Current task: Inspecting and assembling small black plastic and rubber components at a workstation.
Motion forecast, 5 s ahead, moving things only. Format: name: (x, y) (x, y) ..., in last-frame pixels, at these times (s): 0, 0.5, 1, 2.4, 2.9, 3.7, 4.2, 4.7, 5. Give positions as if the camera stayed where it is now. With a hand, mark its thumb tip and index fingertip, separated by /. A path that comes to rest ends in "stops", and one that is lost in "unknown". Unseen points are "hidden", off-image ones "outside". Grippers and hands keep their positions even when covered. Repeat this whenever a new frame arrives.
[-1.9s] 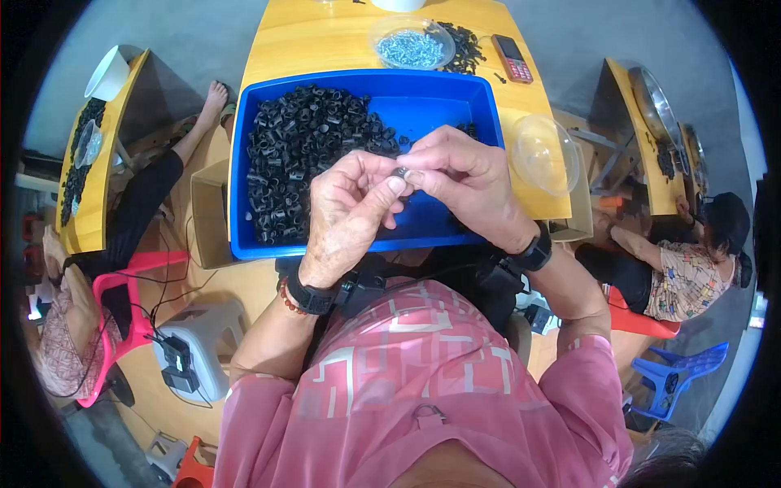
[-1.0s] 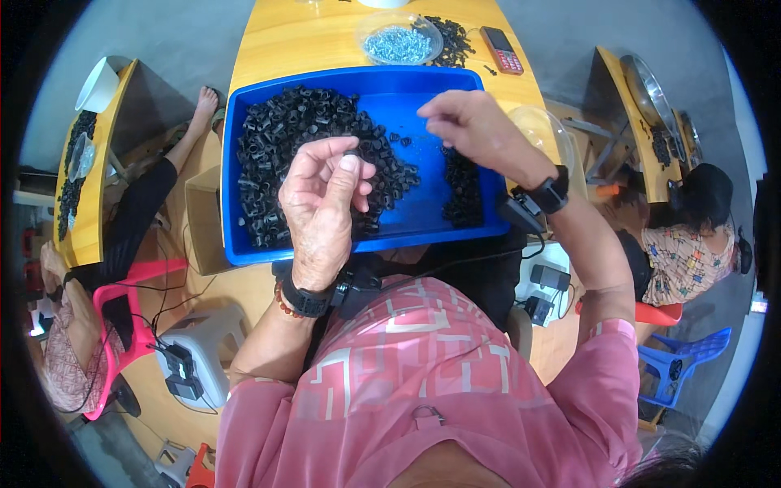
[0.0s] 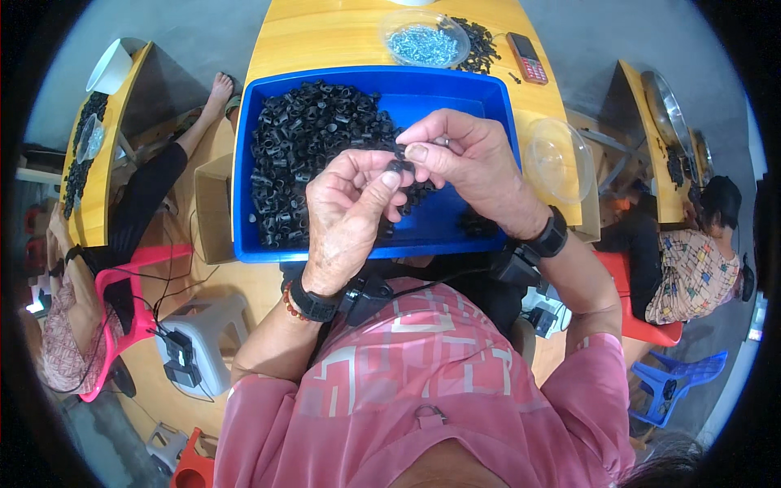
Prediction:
black plastic cap: (397, 166) (396, 168) (397, 172) (409, 176) (408, 174) (416, 179) stops
small black rubber insert: (402, 149) (398, 158) (397, 165) hidden hidden hidden hidden hidden (420, 165)
left hand: (395, 173)/(396, 162) (395, 175)/(396, 164) (398, 176)/(395, 167) (406, 183)/(406, 179) (408, 184)/(403, 178) (414, 189)/(411, 178) (413, 188)/(411, 177) (414, 186)/(413, 176) (411, 182)/(410, 173)
right hand: (414, 151)/(404, 146) (411, 160)/(405, 155) (412, 165)/(407, 164) (415, 199)/(410, 158) (421, 195)/(411, 169) (434, 186)/(435, 180) (437, 193)/(432, 184) (423, 175)/(414, 176) (431, 169)/(415, 156)

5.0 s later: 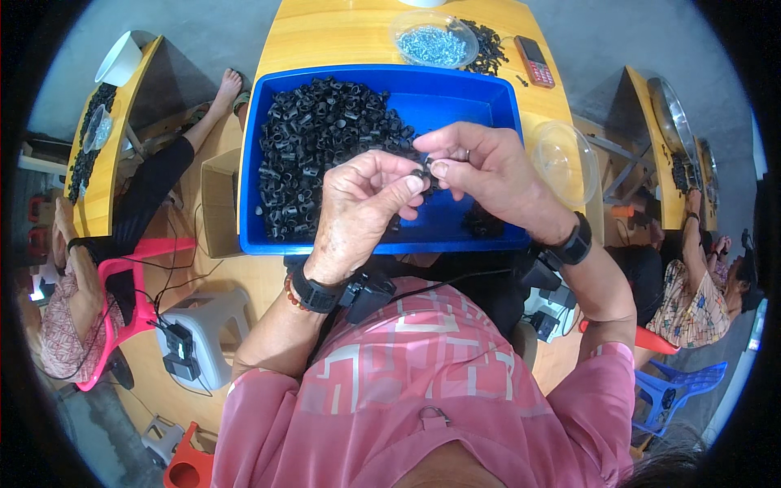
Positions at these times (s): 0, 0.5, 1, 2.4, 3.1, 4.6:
left hand: (419, 179)/(418, 170) (418, 181)/(416, 167) (416, 181)/(411, 168) (409, 178)/(410, 180) (416, 189)/(415, 190) (405, 177)/(408, 180)
right hand: (439, 167)/(424, 154) (440, 170)/(433, 153) (435, 169)/(414, 145) (408, 195)/(426, 178) (411, 202)/(426, 186) (408, 202)/(410, 173)

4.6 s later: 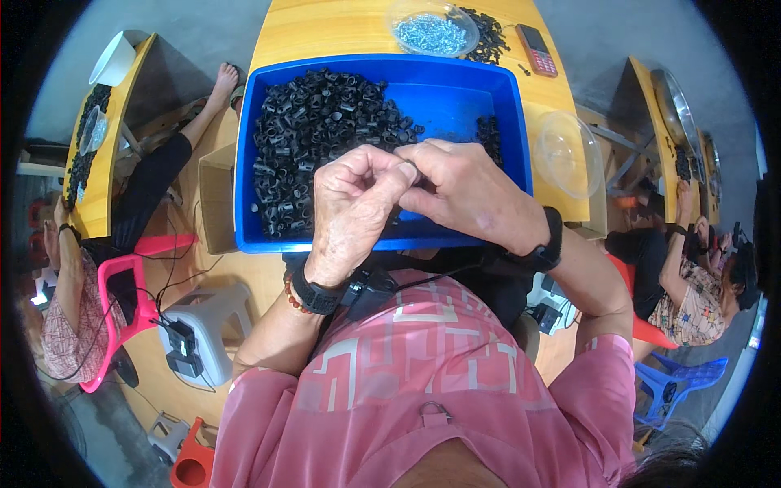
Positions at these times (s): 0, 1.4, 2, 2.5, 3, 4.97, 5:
black plastic cap: (412, 166) (196, 161) hidden hidden hidden hidden hidden
black plastic cap: hidden (437, 160) (446, 153) (455, 194) (436, 163) (444, 164) (445, 164)
left hand: (403, 171)/(406, 173) (197, 173)/(198, 161) (192, 177)/(175, 163) (452, 197)/(446, 188) (434, 162)/(438, 154) (441, 167)/(441, 155) (441, 167)/(441, 155)
right hand: (406, 196)/(409, 166) (447, 163)/(441, 155) (456, 159)/(448, 151) (467, 202)/(466, 186) (559, 146)/(559, 141) (462, 164)/(456, 156) (462, 165)/(456, 158)

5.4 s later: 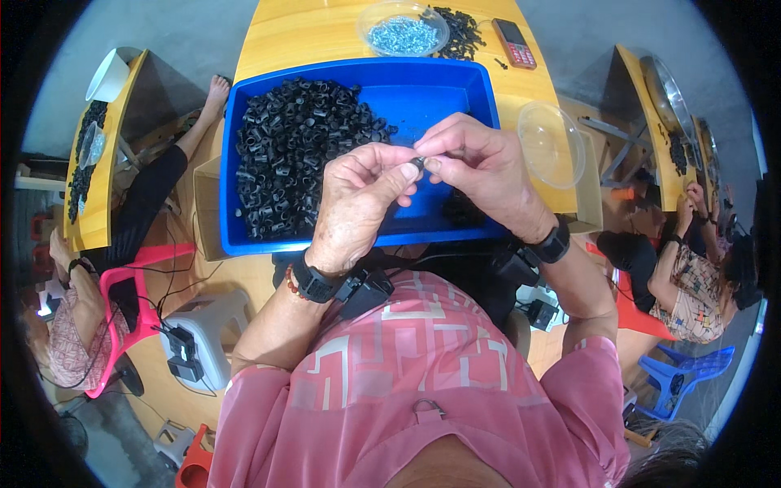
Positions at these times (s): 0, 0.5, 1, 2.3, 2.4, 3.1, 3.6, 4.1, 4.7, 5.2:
black plastic cap: (416, 165) (417, 167) (412, 162) (338, 135) (338, 135) (375, 140) (394, 149) (397, 151) stops
small black rubber insert: hidden hidden hidden hidden hidden (409, 123) (399, 135) (404, 136) (399, 143) hidden
left hand: (413, 169)/(415, 157) (413, 169)/(414, 159) (410, 167)/(412, 157) (333, 137)/(336, 126) (333, 138)/(336, 127) (373, 145)/(377, 132) (390, 151)/(397, 141) (393, 155)/(398, 143) (393, 155)/(396, 142) (396, 159)/(400, 150)
right hand: (433, 163)/(425, 154) (437, 161)/(427, 157) (434, 160)/(426, 155) (422, 150)/(413, 137) (417, 153)/(407, 142) (414, 123)/(411, 118) (410, 135)/(401, 130) (416, 137)/(407, 128) (414, 147)/(411, 136) (415, 153)/(411, 144)

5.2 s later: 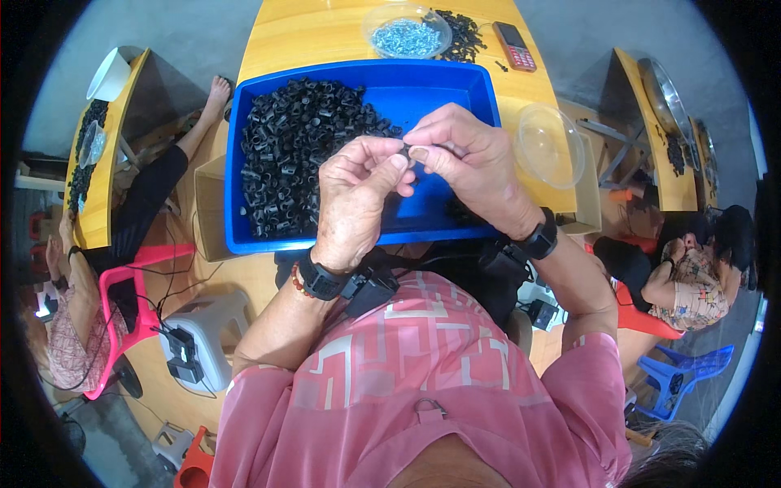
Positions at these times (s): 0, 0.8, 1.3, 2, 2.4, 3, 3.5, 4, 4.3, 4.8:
black plastic cap: (404, 154) (410, 151) (411, 152) (408, 150) (413, 151) (416, 163) (425, 162) hidden hidden hidden
left hand: (403, 157)/(406, 148) (405, 157)/(407, 146) (404, 157)/(406, 145) (403, 153)/(404, 147) (408, 157)/(409, 152) (415, 170)/(415, 168) (426, 170)/(426, 173) (347, 120)/(355, 122) (342, 124)/(351, 125) (353, 120)/(361, 123)
right hand: (421, 152)/(417, 143) (429, 149)/(425, 139) (430, 149)/(427, 143) (425, 161)/(423, 128) (410, 179)/(431, 157) (414, 184)/(429, 165) (420, 187)/(439, 173) (441, 149)/(445, 131) (421, 181)/(420, 166) (447, 180)/(446, 166)

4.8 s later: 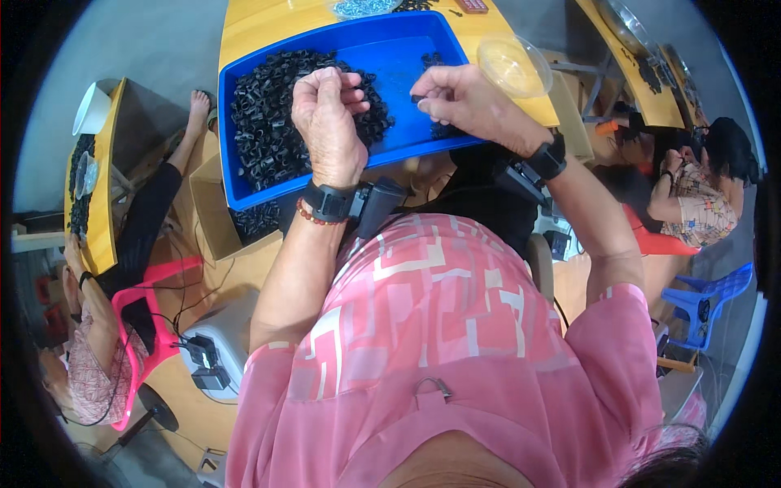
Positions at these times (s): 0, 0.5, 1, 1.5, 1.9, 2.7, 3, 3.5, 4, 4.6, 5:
black plastic cap: hidden hidden hidden hidden hidden (357, 80) (322, 82) hidden hidden hidden hidden
black plastic cap: (417, 99) (423, 114) (423, 113) (425, 111) (423, 115) (433, 109) (428, 125) (427, 126) (418, 103) (337, 80) (358, 88)
left hand: (329, 69)/(338, 72) (331, 69)/(341, 73) (332, 70)/(341, 71) (338, 71)/(348, 74) (341, 71)/(350, 74) (354, 84)/(347, 81) (314, 89)/(306, 83) (181, 209)/(183, 214) (218, 222)/(219, 222) (211, 122)/(227, 110) (353, 92)/(353, 85)
right hand: (426, 106)/(423, 97) (430, 120)/(429, 109) (429, 122)/(426, 109) (431, 119)/(427, 106) (431, 119)/(424, 105) (440, 116)/(436, 103) (434, 131)/(426, 118) (434, 129)/(423, 116) (429, 108)/(411, 96) (349, 87)/(332, 67) (369, 91)/(359, 71)

